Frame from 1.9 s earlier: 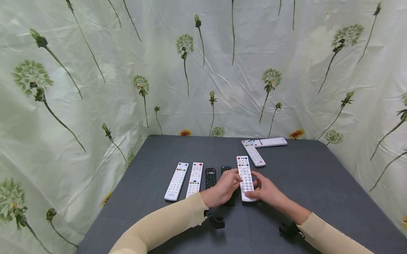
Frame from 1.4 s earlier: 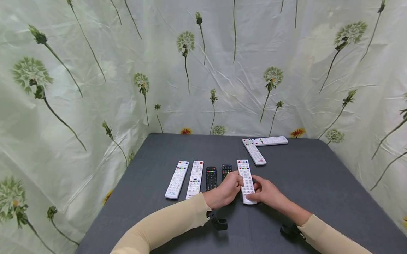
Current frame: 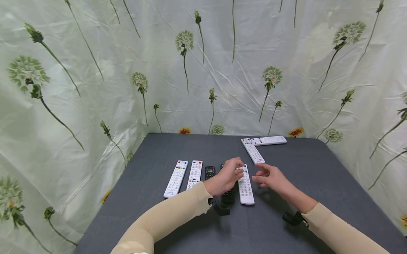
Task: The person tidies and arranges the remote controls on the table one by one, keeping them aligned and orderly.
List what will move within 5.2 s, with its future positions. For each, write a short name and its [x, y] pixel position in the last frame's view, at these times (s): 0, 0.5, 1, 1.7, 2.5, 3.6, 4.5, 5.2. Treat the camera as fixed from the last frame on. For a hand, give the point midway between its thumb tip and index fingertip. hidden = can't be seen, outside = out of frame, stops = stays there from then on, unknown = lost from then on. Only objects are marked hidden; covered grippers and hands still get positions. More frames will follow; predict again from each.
white remote control with red logo: [254, 153] [254, 153] [254, 153] [255, 153] [256, 155] [256, 152] [262, 162] [263, 179]
left hand: [240, 163] [245, 154] [252, 149] [254, 153] [257, 153] [258, 161] [263, 171] [265, 189]
right hand: [253, 172] [260, 159] [265, 152] [265, 155] [259, 160] [260, 160] [267, 172] [268, 189]

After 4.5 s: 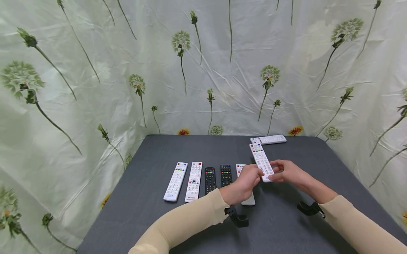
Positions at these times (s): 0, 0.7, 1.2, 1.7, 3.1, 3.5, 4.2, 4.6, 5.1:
white remote control with red logo: [262, 162] [263, 179] [262, 182] stops
left hand: [263, 171] [265, 189] [267, 191] [266, 190] [249, 148] [245, 142] [245, 136] [248, 136] [250, 136]
right hand: [267, 172] [268, 189] [268, 192] [268, 193] [279, 156] [279, 143] [284, 136] [284, 135] [281, 137]

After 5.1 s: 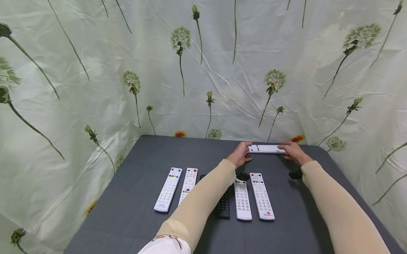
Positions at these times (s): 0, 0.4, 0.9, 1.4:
right hand: [282, 145] [281, 154] [275, 159] unknown

